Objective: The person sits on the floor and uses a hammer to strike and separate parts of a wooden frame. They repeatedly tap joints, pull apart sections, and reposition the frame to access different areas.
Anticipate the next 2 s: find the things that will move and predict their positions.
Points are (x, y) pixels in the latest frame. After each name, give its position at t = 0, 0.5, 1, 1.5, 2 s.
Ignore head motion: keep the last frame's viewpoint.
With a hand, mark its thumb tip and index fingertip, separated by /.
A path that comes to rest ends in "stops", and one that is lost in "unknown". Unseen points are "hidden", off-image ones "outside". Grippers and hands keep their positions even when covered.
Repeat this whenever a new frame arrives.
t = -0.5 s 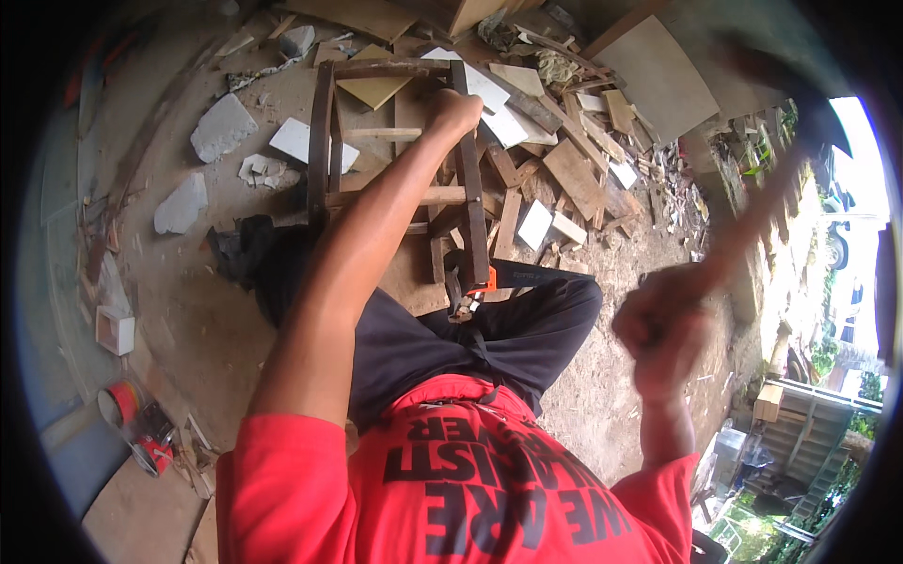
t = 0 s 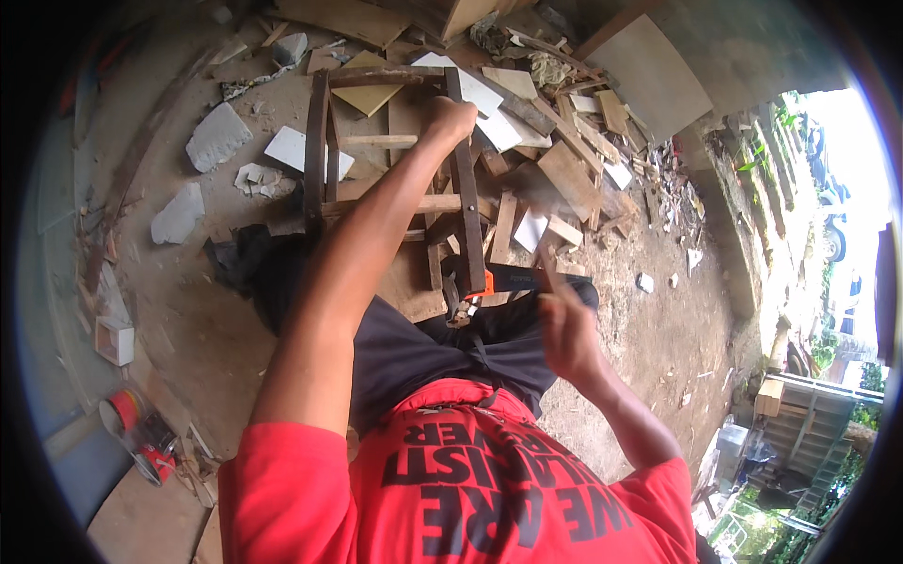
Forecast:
dark wooden stool frame: (397, 179) (395, 177) (399, 207) (439, 233) (400, 243)
wooden-handled claw hammer: (543, 247) (516, 246) (512, 249) hidden hidden
left hand: (465, 111)/(459, 121) (471, 111)/(462, 123) (431, 93)/(418, 104) (275, 192)/(332, 164) (256, 394)/(275, 288)
right hand: (560, 293)/(553, 308) (538, 281)/(535, 304) (508, 256)/(514, 263) (558, 203)/(512, 196) (540, 254)/(495, 243)

